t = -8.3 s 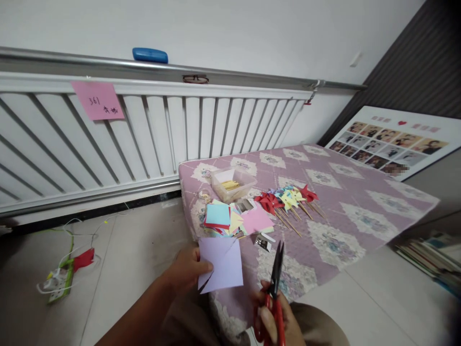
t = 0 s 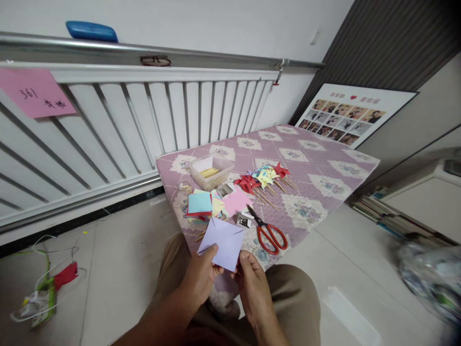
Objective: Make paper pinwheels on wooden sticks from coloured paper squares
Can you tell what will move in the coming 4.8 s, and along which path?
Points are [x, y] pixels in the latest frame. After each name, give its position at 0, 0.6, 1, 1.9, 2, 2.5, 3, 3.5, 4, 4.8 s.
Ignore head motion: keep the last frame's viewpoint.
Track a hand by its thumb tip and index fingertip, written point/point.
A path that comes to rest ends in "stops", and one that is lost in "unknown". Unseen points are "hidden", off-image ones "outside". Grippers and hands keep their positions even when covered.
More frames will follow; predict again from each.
lavender paper square: [222, 243] [220, 244] [223, 250] [228, 260] [227, 261] [228, 263] [230, 266] stops
left hand: [219, 245]/[221, 242] [218, 246]/[219, 245] [222, 250]/[221, 252] [219, 251]/[225, 252] [225, 258]/[229, 253] [226, 261]/[229, 257] [224, 264]/[229, 260] [225, 266]/[229, 264] [227, 269]/[230, 269] [227, 272]/[231, 267]
right hand: [240, 252]/[235, 261] [235, 279]/[233, 266] [231, 284]/[229, 266] [238, 285]/[230, 280] [237, 286]/[229, 281] [241, 283]/[233, 278] [240, 285]/[234, 283] [235, 283]/[234, 289] [236, 276]/[239, 289] [236, 274]/[239, 286]

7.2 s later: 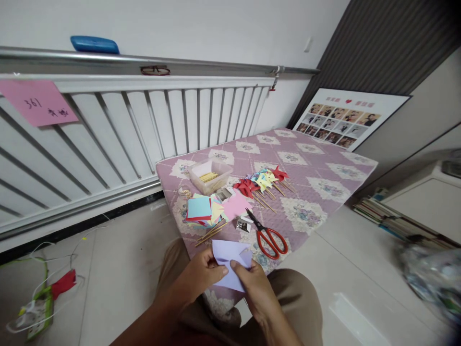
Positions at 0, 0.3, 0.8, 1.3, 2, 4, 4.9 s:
left hand: [231, 272]/[232, 255] [228, 265]/[232, 256] [227, 263]/[232, 256] [221, 258]/[225, 252] [222, 261]/[227, 257] unknown
right hand: [230, 259]/[228, 257] [230, 259]/[229, 255] [229, 260]/[227, 255] [239, 264]/[248, 241] [231, 277]/[230, 283] [244, 259]/[243, 257] [236, 263]/[236, 261]

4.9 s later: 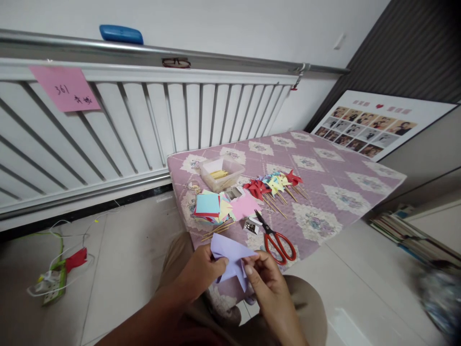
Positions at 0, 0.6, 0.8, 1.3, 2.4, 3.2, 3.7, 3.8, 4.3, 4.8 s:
lavender paper square: [232, 259] [228, 273] [227, 272] [227, 273] [227, 274] [228, 275] [228, 271] [228, 266] [231, 257] [229, 254]
left hand: [226, 260]/[229, 260] [219, 270]/[226, 272] stops
right hand: [246, 263]/[245, 261] [249, 286]/[236, 278] [239, 285]/[230, 285] [234, 280]/[234, 287] [233, 269]/[239, 271] [231, 273]/[233, 236] [231, 264]/[236, 238] [232, 260]/[239, 237] [234, 253]/[244, 236] [242, 249]/[242, 245]

